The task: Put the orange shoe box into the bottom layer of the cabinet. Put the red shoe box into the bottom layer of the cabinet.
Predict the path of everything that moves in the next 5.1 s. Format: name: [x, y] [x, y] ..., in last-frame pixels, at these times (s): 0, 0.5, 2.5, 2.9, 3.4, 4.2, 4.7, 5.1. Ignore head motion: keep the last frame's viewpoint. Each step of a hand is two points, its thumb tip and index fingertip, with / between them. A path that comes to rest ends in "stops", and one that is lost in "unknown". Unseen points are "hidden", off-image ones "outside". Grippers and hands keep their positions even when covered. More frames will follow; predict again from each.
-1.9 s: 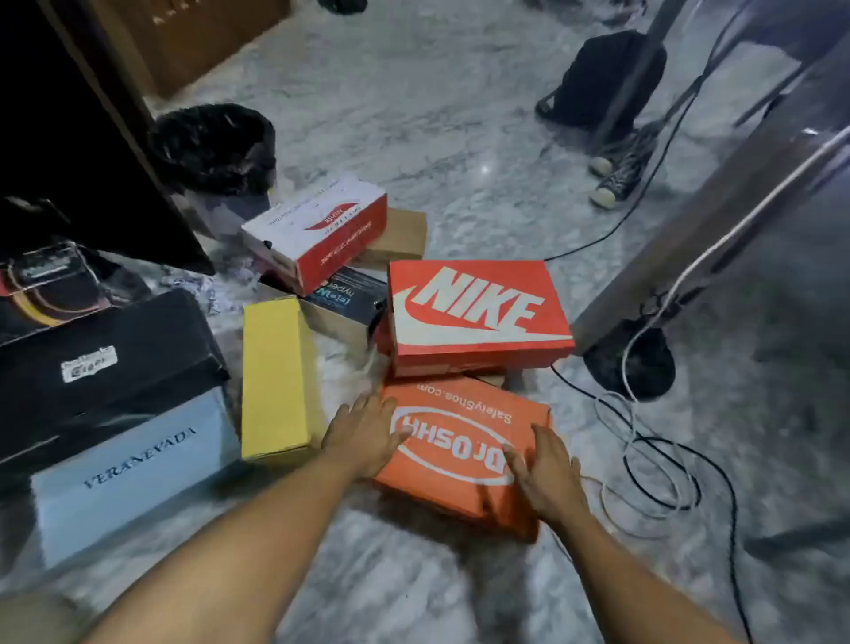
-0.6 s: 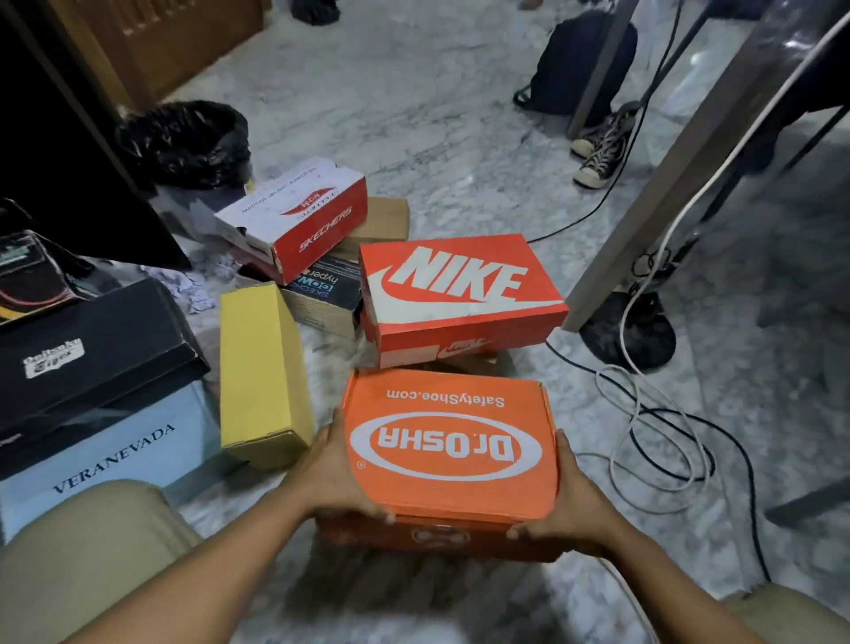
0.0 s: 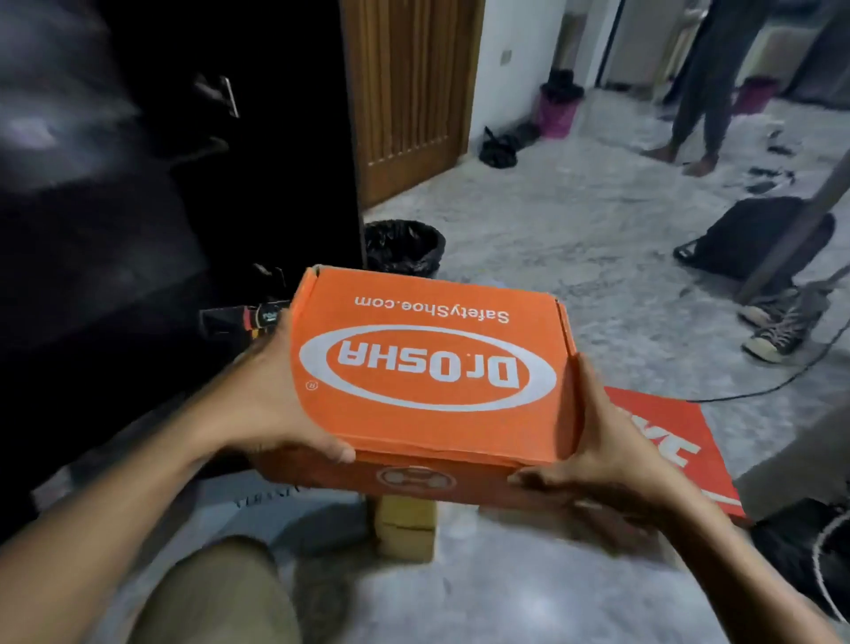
orange Dr. Osha shoe box: [425, 382] [59, 245] [65, 331] [55, 326] [49, 324] [51, 296] stops
red Nike shoe box: [671, 445] [671, 445] [671, 445] [671, 445] [671, 445] [671, 445] [671, 445] [616, 450]
left hand: [357, 467]/[339, 303] [54, 319]/outside [64, 369]/[4, 370] [52, 370]/[17, 373] [25, 378]/[15, 383] [329, 253]/[305, 223] [598, 422]/[561, 365] [584, 488]/[554, 409]
right hand: [517, 483]/[560, 342] [239, 283]/[234, 197] [156, 339]/[149, 303] [131, 331]/[135, 297] [123, 332]/[143, 281] [404, 253]/[444, 209] [682, 440]/[741, 409] [684, 523]/[710, 469]

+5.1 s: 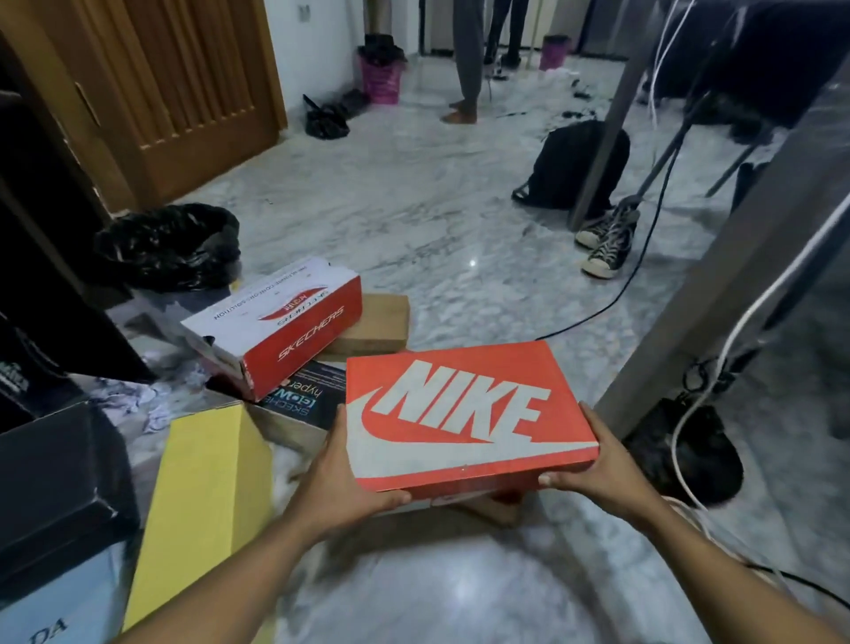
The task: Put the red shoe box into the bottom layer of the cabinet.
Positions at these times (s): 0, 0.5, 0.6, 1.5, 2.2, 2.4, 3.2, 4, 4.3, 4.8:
red Nike shoe box: [465, 418] [447, 363] [416, 317] outside outside outside outside outside stops
left hand: [416, 494]/[370, 397] [372, 435]/[324, 336] [320, 391]/[267, 291] outside outside outside outside outside outside [303, 354]/[291, 338]
right hand: [541, 486]/[557, 410] [516, 419]/[539, 342] [479, 366]/[510, 278] outside outside outside outside outside outside [430, 385]/[473, 348]

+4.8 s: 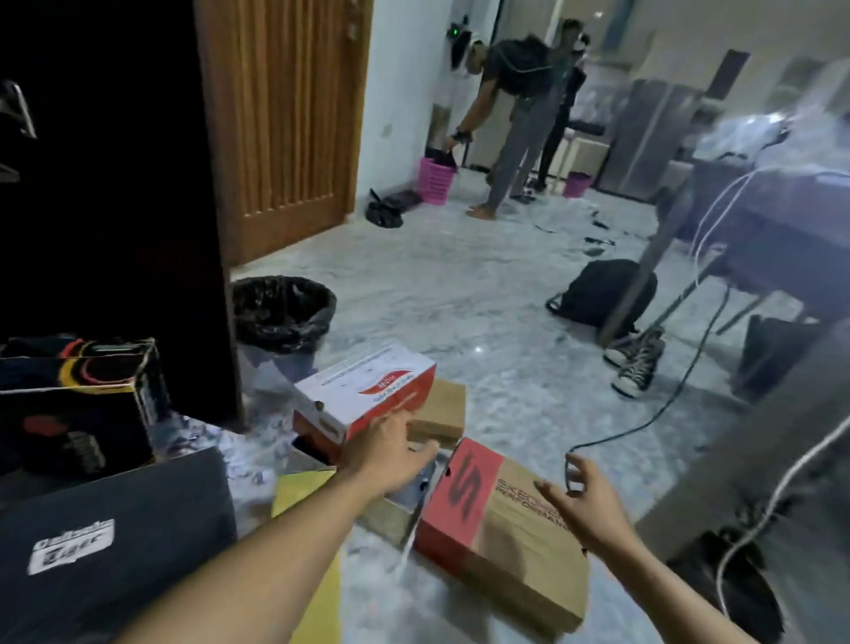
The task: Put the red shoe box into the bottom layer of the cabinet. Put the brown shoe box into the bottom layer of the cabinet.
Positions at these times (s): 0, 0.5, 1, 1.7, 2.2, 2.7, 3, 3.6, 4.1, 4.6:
brown and red Skechers Performance shoe box: [505, 531] [515, 514] [520, 525] [262, 334] outside outside outside outside outside outside
left hand: [438, 439]/[417, 422] [471, 538]/[443, 488] [489, 568]/[448, 486] [208, 430]/[138, 323] outside outside outside outside outside [226, 370]/[186, 333]
right hand: [534, 483]/[564, 454] [533, 599]/[559, 537] [534, 609]/[577, 538] [305, 439]/[382, 302] outside outside outside outside outside [295, 384]/[328, 324]

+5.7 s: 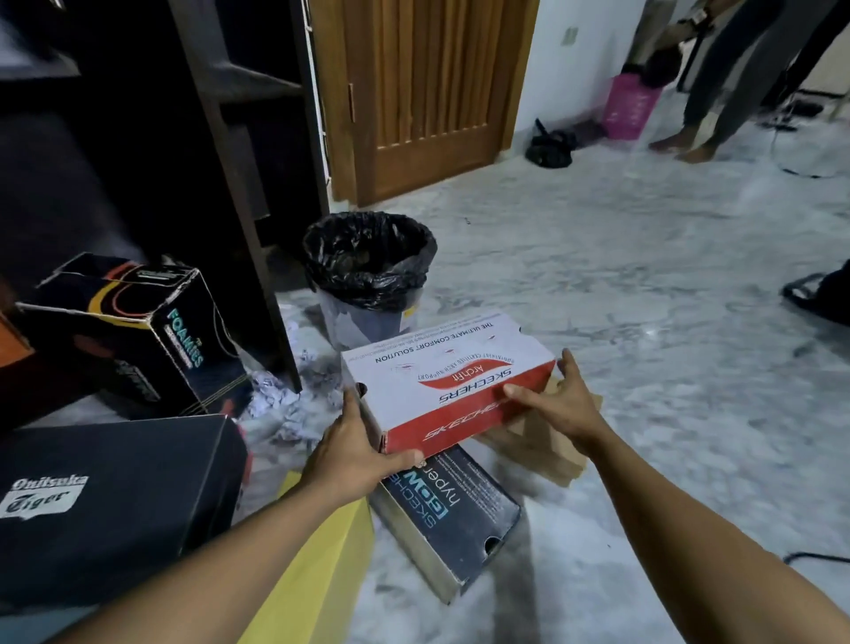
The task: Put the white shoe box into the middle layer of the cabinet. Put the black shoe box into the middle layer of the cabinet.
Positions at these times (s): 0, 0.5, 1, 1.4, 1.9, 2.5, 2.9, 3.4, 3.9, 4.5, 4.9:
white and red Skechers shoe box: [449, 382] [421, 307] hidden hidden outside outside outside outside stops
black Skechers GoWalk shoe box: [445, 515] [445, 515] [445, 515] [445, 515] [445, 515] [445, 515] [445, 515] [445, 515] [445, 515] [435, 464] [278, 193]
left hand: [429, 455]/[362, 382] [371, 383]/[328, 315] unknown
right hand: [506, 392]/[563, 352] [512, 343]/[572, 276] unknown

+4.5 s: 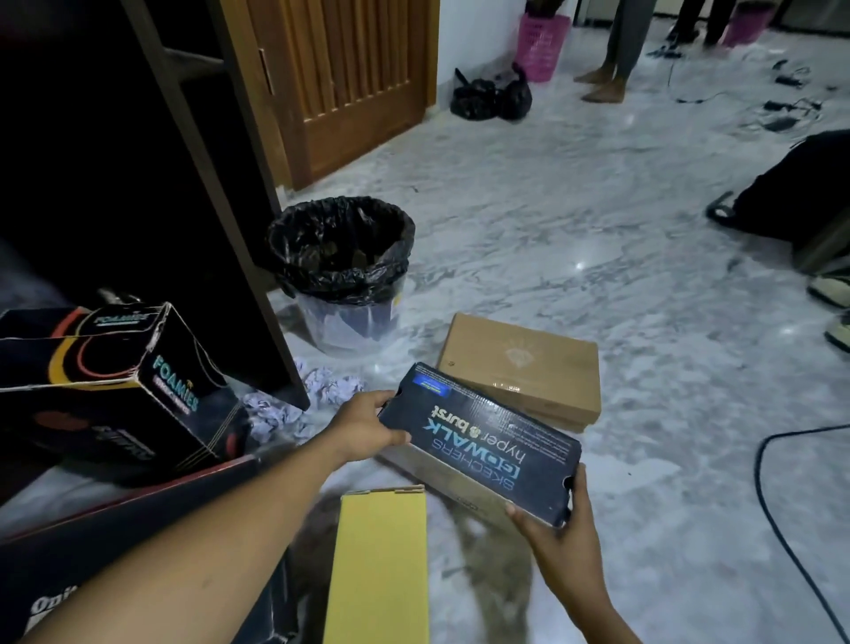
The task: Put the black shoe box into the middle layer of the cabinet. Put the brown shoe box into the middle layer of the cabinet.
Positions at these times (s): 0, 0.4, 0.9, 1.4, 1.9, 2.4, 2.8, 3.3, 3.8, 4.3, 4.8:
black Skechers GoWalk shoe box: [481, 447] hidden hidden outside outside outside outside stops
plain brown cardboard shoe box: [522, 368] [522, 368] [522, 368] [522, 368] [522, 368] [522, 368] [522, 368] [522, 368] [522, 368] [549, 347] hidden
left hand: [409, 441]/[406, 397] [272, 291]/[238, 196] unknown
right hand: [506, 509]/[558, 448] [578, 379]/[744, 199] unknown

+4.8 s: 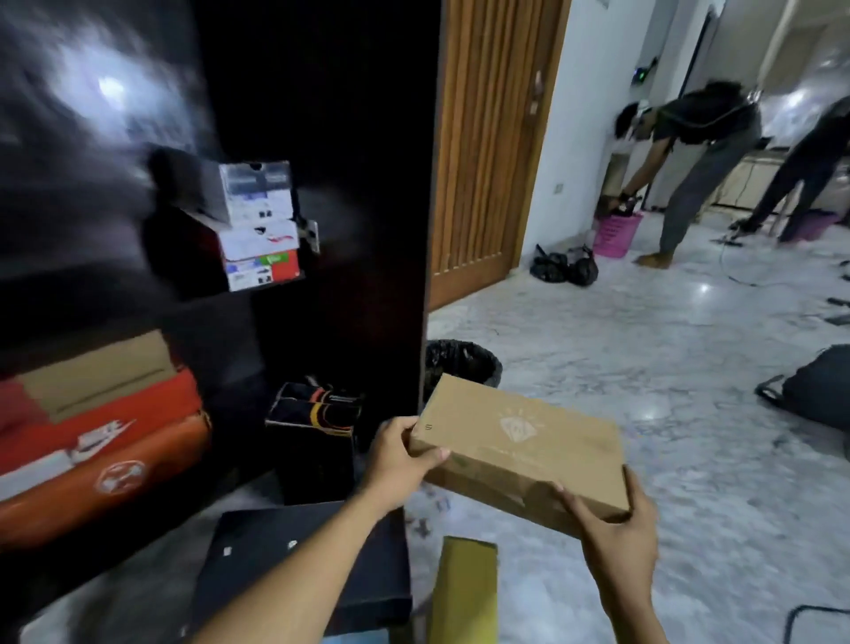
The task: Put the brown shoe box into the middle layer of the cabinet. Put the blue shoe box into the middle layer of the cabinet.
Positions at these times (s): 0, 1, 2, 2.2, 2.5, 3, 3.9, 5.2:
plain brown cardboard shoe box: [521, 449] [232, 122] [237, 140] stops
light blue Veranevada shoe box: [356, 637] [356, 637] [356, 637] [356, 637] [356, 637] [356, 637] outside [28, 247]
left hand: [445, 450]/[424, 423] [169, 93]/[124, 89] [188, 112]/[181, 126] [192, 135]/[182, 141] [180, 213]/[157, 204] [228, 598]/[187, 573] outside [0, 278]/outside
right hand: [556, 483]/[620, 462] [238, 129]/[275, 101] [229, 146]/[238, 120] [239, 158]/[249, 126] [278, 227]/[296, 191] [362, 597]/[371, 581] outside [123, 262]/[165, 242]

